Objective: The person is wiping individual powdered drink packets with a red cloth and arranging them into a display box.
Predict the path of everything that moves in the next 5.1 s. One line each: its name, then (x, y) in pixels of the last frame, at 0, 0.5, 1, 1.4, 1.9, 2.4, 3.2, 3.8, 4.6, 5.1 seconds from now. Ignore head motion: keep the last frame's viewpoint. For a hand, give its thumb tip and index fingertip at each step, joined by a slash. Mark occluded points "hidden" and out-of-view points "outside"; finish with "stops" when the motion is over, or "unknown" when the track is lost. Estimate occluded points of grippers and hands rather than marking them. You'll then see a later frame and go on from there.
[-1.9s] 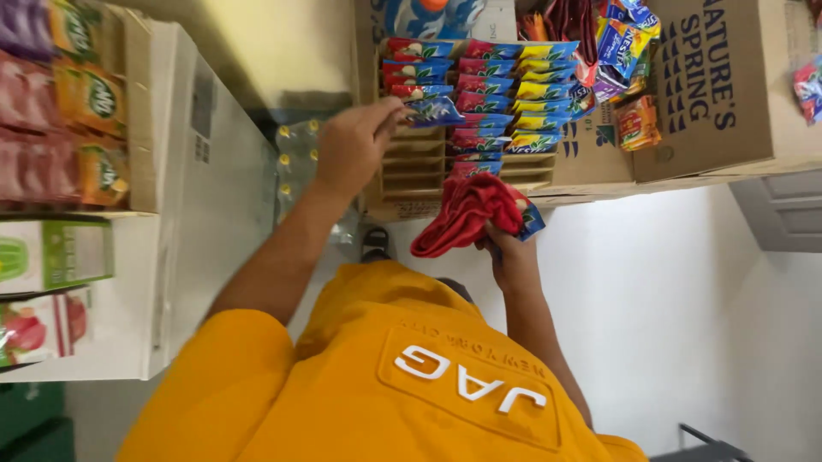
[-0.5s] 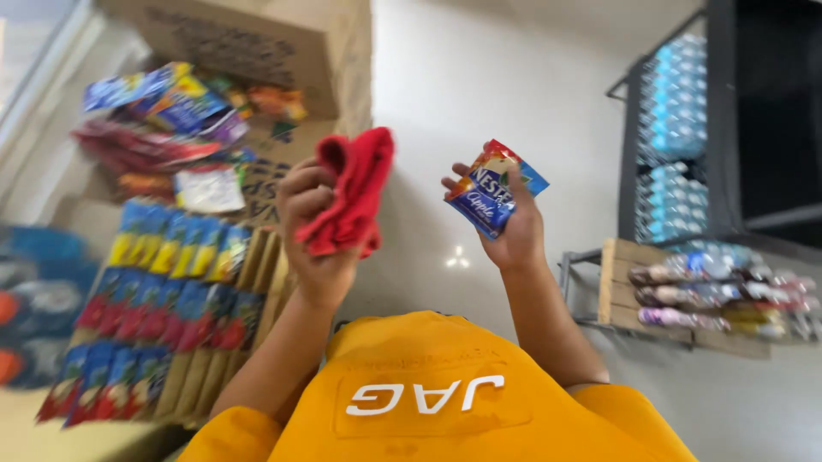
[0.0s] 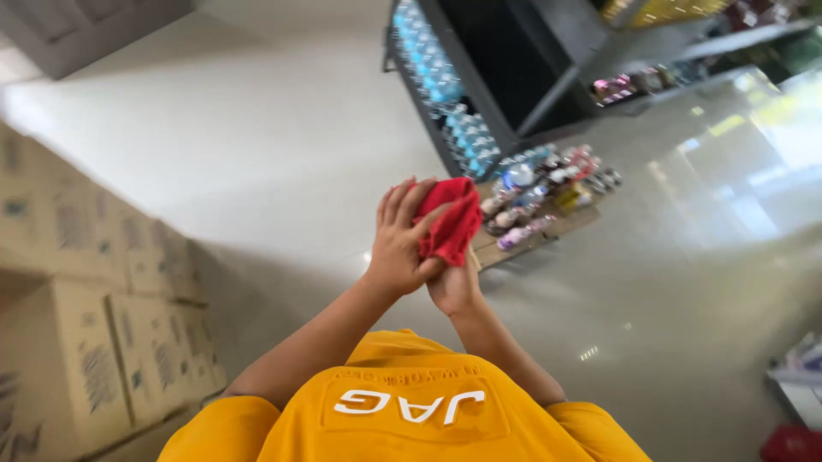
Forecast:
red cloth: (450, 219) (451, 120) (537, 207) (494, 236) (599, 354) outside outside outside outside outside
blue Nestea apple packet: (370, 273) (528, 215) (550, 251) (565, 278) (615, 389) outside outside outside outside outside
left hand: (454, 261)/(456, 204) (451, 84)/(468, 97) (509, 226)/(544, 211) (502, 223)/(507, 235) (605, 370)/(614, 365) outside outside outside outside outside
right hand: (447, 223)/(421, 210) (547, 217)/(546, 209) (590, 230)/(586, 205) (642, 332)/(640, 298) (669, 430)/(690, 414) outside outside outside outside outside

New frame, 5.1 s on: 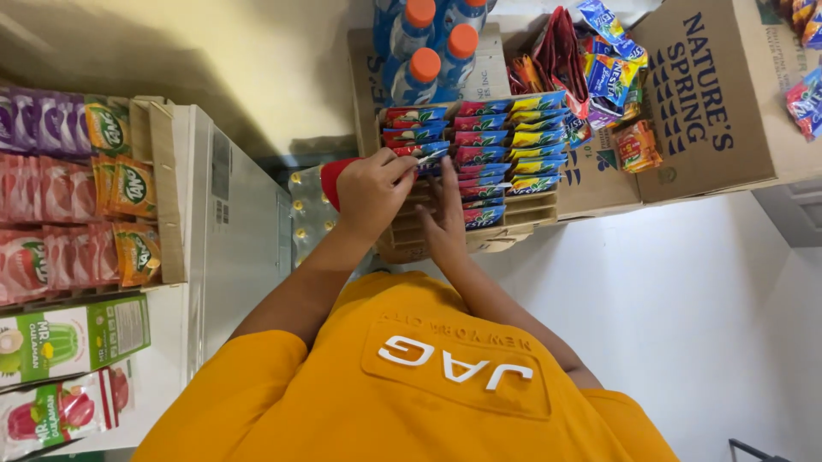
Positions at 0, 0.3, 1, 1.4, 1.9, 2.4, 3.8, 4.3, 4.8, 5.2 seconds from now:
red cloth: (335, 182) (337, 184) (334, 188) (335, 190) (338, 187) (340, 190) (570, 249) (747, 310) (791, 205) (791, 19)
left hand: (411, 169)/(413, 166) (412, 177)/(415, 171) (403, 183)/(411, 180) (398, 182)/(410, 175) (403, 179)/(405, 179) (418, 184)/(415, 167) (594, 217)/(596, 216) (806, 317)/(798, 275) (780, 188)/(783, 165) outside
right hand: (421, 207)/(450, 160) (419, 207)/(453, 164) (442, 177)/(436, 173) (440, 180)/(436, 170) (442, 173)/(438, 170) (444, 177)/(444, 169) (534, 271)/(559, 217) (746, 302)/(728, 302) outside outside

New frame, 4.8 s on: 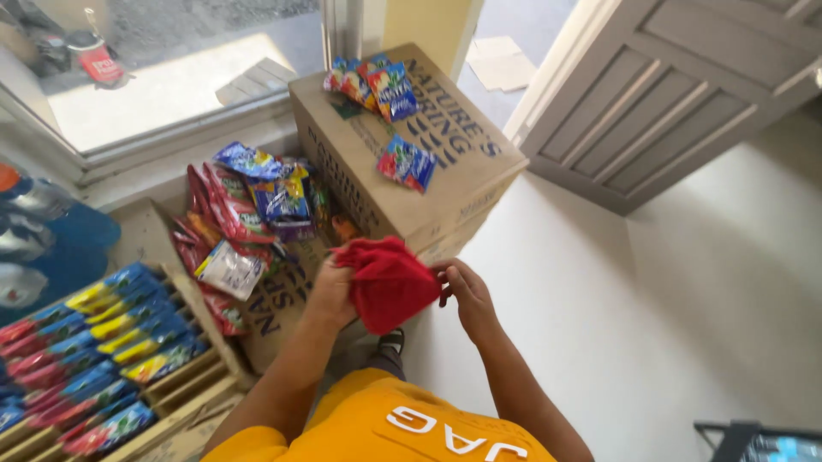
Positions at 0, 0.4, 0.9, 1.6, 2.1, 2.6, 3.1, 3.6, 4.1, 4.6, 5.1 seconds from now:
red cloth: (387, 282) (323, 126) (335, 131) (341, 189) (485, 330) outside outside outside outside hidden hidden
blue Nestea apple packet: (393, 92) (393, 92) (377, 94) (413, 84) (439, 275) outside outside outside outside outside hidden
blue Nestea apple packet: hidden hidden (356, 86) (406, 109) hidden hidden hidden outside hidden hidden hidden
left hand: (372, 270)/(366, 247) (328, 76)/(317, 90) (350, 88)/(338, 97) (315, 149)/(315, 154) (523, 285)/(479, 291) outside outside outside outside unknown
right hand: (447, 265)/(428, 272) (412, 123)/(424, 81) (380, 106)/(380, 71) (417, 91)/(417, 81) (444, 295)/(431, 304) outside outside outside unknown

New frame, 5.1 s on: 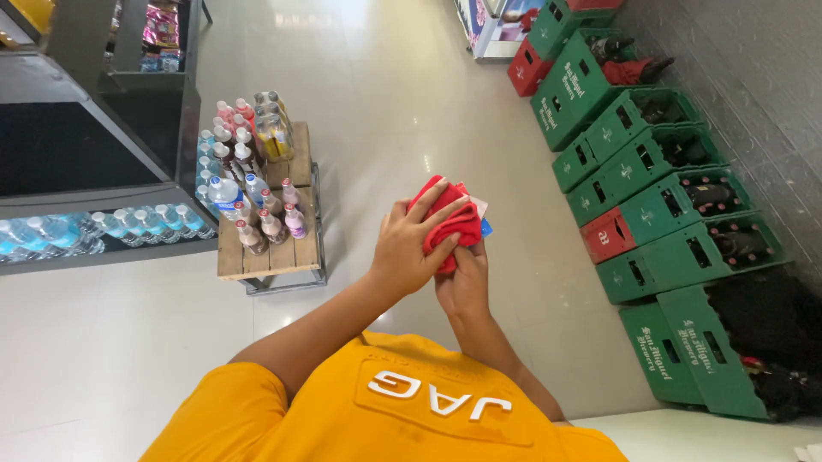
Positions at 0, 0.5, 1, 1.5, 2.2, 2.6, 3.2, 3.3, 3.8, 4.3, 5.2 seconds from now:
red cloth: (448, 222) (380, 178) (447, 204) (403, 170) (407, 217) (427, 227) (463, 211) (452, 208) (390, 137) (533, 316) outside
blue Nestea apple packet: (475, 208) (439, 225) (445, 229) (451, 234) (453, 231) (465, 236) (510, 232) (507, 228) (489, 242) (564, 371) outside
blue Nestea apple packet: (484, 226) (472, 218) (472, 223) (473, 226) (477, 220) (501, 224) (516, 221) (514, 220) (529, 215) (519, 422) outside
left hand: (459, 239)/(466, 200) (384, 167)/(384, 189) (472, 244)/(476, 191) (435, 209)/(416, 150) (421, 222)/(415, 189) (445, 249)/(448, 225) (455, 253)/(478, 214) (441, 251)/(468, 219) (377, 139)/(386, 155) (497, 368)/(554, 360) outside
right hand: (446, 243)/(462, 219) (441, 246)/(454, 211) (440, 240)/(443, 215) (453, 225)/(450, 207) (484, 229)/(465, 211) (487, 234)/(504, 220) (487, 242)/(504, 228) (493, 239)/(499, 222) (524, 239)/(517, 224) (540, 369)/(555, 355) outside

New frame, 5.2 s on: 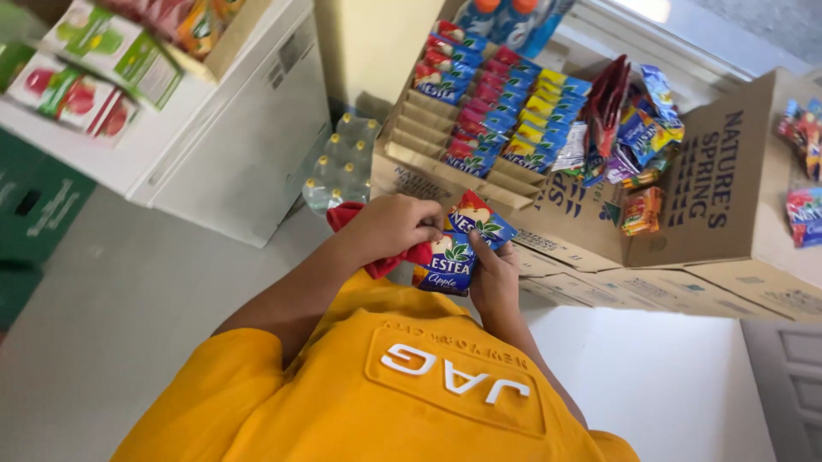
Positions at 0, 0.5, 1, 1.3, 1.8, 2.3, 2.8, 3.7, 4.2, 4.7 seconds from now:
red cloth: (375, 244) (364, 69) (365, 47) (362, 48) (431, 95) (363, 434) outside outside outside outside
blue Nestea apple packet: (446, 263) (439, 82) (440, 84) (439, 87) (426, 91) stops
blue Nestea apple packet: (482, 221) (491, 178) (459, 143) (460, 155) (476, 206) (326, 389) outside outside outside outside
left hand: (440, 235)/(433, 227) (426, 61)/(428, 52) (422, 43)/(422, 39) (421, 49)/(418, 45) (409, 96)/(446, 97) (352, 437)/outside outside outside outside outside
right hand: (471, 232)/(479, 228) (509, 178)/(501, 178) (474, 149)/(476, 145) (473, 161)/(473, 160) (485, 221)/(486, 197) (350, 443)/(367, 416) outside outside outside outside

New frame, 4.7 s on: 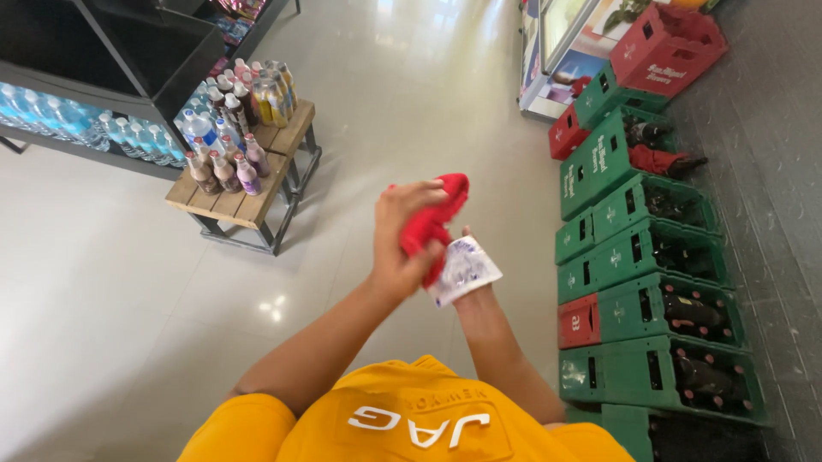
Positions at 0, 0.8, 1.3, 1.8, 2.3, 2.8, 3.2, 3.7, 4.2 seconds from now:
red cloth: (433, 223) (371, 240) outside outside outside outside outside outside outside
blue Nestea apple packet: (464, 269) (405, 275) (238, 357) outside outside outside outside outside outside
left hand: (453, 251)/(456, 203) (387, 235)/(377, 199) outside/(111, 459) outside outside outside outside outside outside
right hand: (482, 245)/(445, 217) (420, 251)/(385, 236) (236, 298)/(160, 356) outside outside outside outside outside outside

